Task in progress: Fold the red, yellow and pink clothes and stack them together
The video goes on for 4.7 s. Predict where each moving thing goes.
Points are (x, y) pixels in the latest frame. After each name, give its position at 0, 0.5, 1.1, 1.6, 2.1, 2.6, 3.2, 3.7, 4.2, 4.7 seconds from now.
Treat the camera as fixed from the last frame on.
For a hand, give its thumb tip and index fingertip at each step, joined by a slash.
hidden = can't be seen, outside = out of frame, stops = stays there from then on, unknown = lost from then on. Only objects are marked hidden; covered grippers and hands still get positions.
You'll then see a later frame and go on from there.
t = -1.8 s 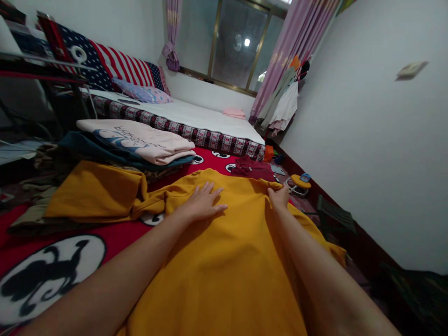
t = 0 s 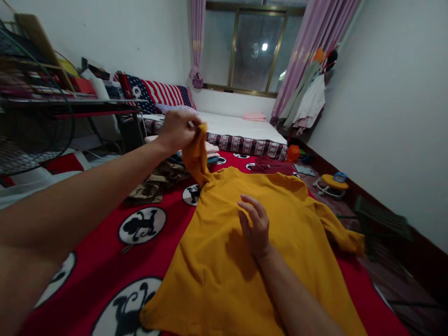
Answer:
yellow sweatshirt: (252, 238) (258, 246) (256, 241) (268, 235) (268, 237) (267, 229) (265, 224) (271, 239) (269, 236) (269, 234)
left hand: (201, 131)/(202, 127) (217, 207)/(215, 194) (210, 258)/(204, 257) (254, 226)/(260, 223) (248, 216)/(246, 200) (252, 220)/(254, 209) (249, 221)/(254, 195) (244, 206)/(244, 193) (232, 202)/(241, 198) (231, 199)/(239, 195)
right hand: (242, 214)/(236, 206) (239, 216)/(232, 209) (268, 186)/(266, 182) (276, 199)/(275, 189) (291, 200)/(293, 192) (297, 181)/(292, 175) (261, 170)/(260, 170) (254, 186)/(254, 175) (260, 294)/(228, 276) (285, 314)/(251, 286)

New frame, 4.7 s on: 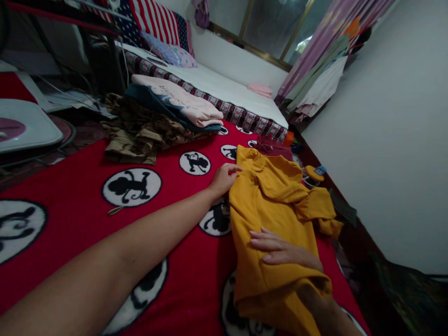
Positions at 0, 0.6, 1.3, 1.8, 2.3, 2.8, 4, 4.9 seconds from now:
yellow sweatshirt: (274, 215) (274, 217) (269, 220) (268, 220) (273, 223) (272, 226) (273, 222) (274, 221)
left hand: (233, 174)/(241, 171) (239, 175)/(241, 173) (246, 212)/(243, 207) (243, 215)/(249, 205) (244, 308)/(249, 277) (243, 174)/(239, 169) (263, 231)/(265, 207) (267, 236)/(266, 236)
right hand: (300, 291)/(262, 262) (290, 317)/(260, 283) (265, 189)/(268, 178) (277, 183)/(274, 175) (271, 189)/(266, 175) (255, 203)/(248, 201) (329, 197)/(326, 197) (284, 186)/(278, 181)

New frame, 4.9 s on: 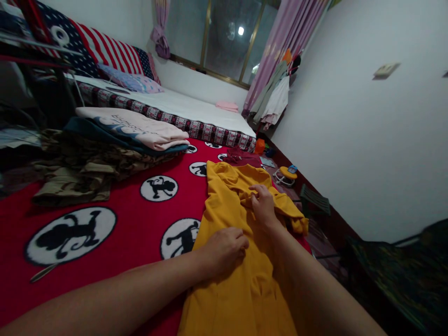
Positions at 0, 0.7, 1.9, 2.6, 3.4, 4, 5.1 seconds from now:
yellow sweatshirt: (249, 231) (244, 223) (238, 216) (252, 231) (250, 233) (250, 235) (245, 233)
left hand: (243, 251)/(243, 250) (248, 256)/(237, 217) (248, 254)/(246, 228) (248, 256)/(241, 224) (248, 255)/(242, 224) (241, 250)/(242, 216) (232, 219)/(233, 205)
right hand: (253, 193)/(247, 189) (252, 177)/(250, 175) (222, 165)/(220, 159) (282, 189)/(279, 186) (286, 201)/(283, 192) (301, 175)/(299, 171) (252, 181)/(250, 179)

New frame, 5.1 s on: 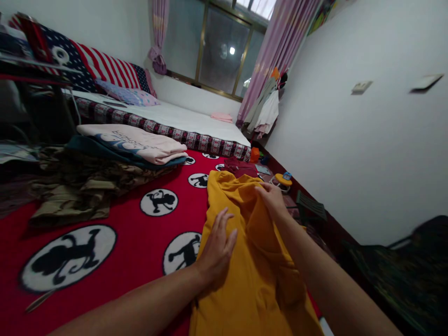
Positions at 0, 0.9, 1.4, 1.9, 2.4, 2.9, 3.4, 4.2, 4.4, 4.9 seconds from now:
yellow sweatshirt: (246, 245) (248, 249) (249, 250) (247, 246) (245, 244) (249, 233) (251, 229) (249, 236) (243, 238) (242, 236)
left hand: (233, 232)/(234, 217) (239, 248)/(240, 220) (217, 281)/(217, 265) (222, 283)/(233, 271) (225, 292)/(225, 292) (232, 194)/(229, 182) (225, 175)/(223, 174) (226, 199)/(222, 189) stops
right hand: (250, 192)/(248, 190) (306, 265)/(301, 262) (275, 297)/(261, 288) (258, 248)/(262, 236) (251, 231)/(248, 224) (221, 232)/(220, 238) (226, 232)/(221, 228) (224, 230)/(224, 216) (248, 213)/(245, 210) (238, 211)/(236, 207)

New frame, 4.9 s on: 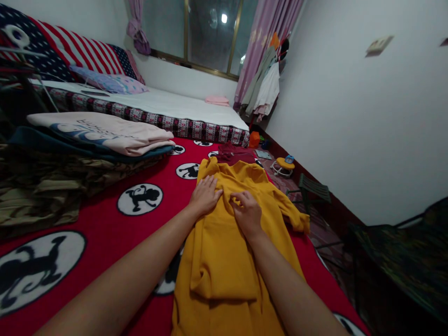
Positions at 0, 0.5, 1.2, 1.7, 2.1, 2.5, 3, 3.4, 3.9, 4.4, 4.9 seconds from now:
yellow sweatshirt: (238, 229) (237, 228) (236, 230) (235, 232) (237, 237) (242, 235) (240, 234) (238, 234) (230, 237) (230, 241) (228, 244)
left hand: (221, 191)/(217, 180) (222, 191)/(217, 179) (225, 194)/(220, 180) (224, 194)/(220, 181) (225, 193)/(221, 180) (226, 195)/(220, 181) (217, 185)/(218, 179) (217, 183)/(217, 177) (174, 165)/(176, 162) (216, 190)/(219, 174) (209, 177)/(219, 171)
right hand: (232, 202)/(230, 198) (241, 199)/(239, 202) (246, 204)/(244, 202) (218, 289)/(215, 288) (226, 286)/(226, 293) (296, 222)/(303, 215) unknown

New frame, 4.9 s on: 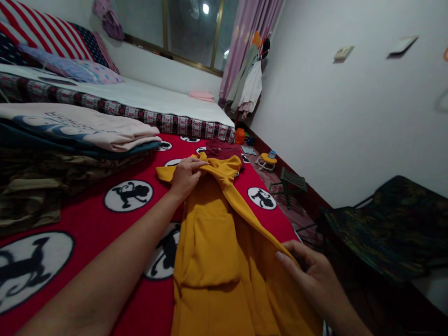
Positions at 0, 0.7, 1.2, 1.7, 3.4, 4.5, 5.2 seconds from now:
yellow sweatshirt: (221, 229) (215, 219) (216, 218) (216, 225) (212, 222) (215, 225) (215, 217)
left hand: (199, 170)/(209, 165) (220, 189)/(215, 192) (218, 189)/(218, 183) (218, 191)/(219, 182) unknown
right hand: (276, 256)/(272, 261) (234, 186)/(231, 188) (237, 160)/(236, 161) (222, 176)/(223, 162) (237, 179)/(233, 174) (219, 195)/(214, 192) (221, 169)/(220, 164)

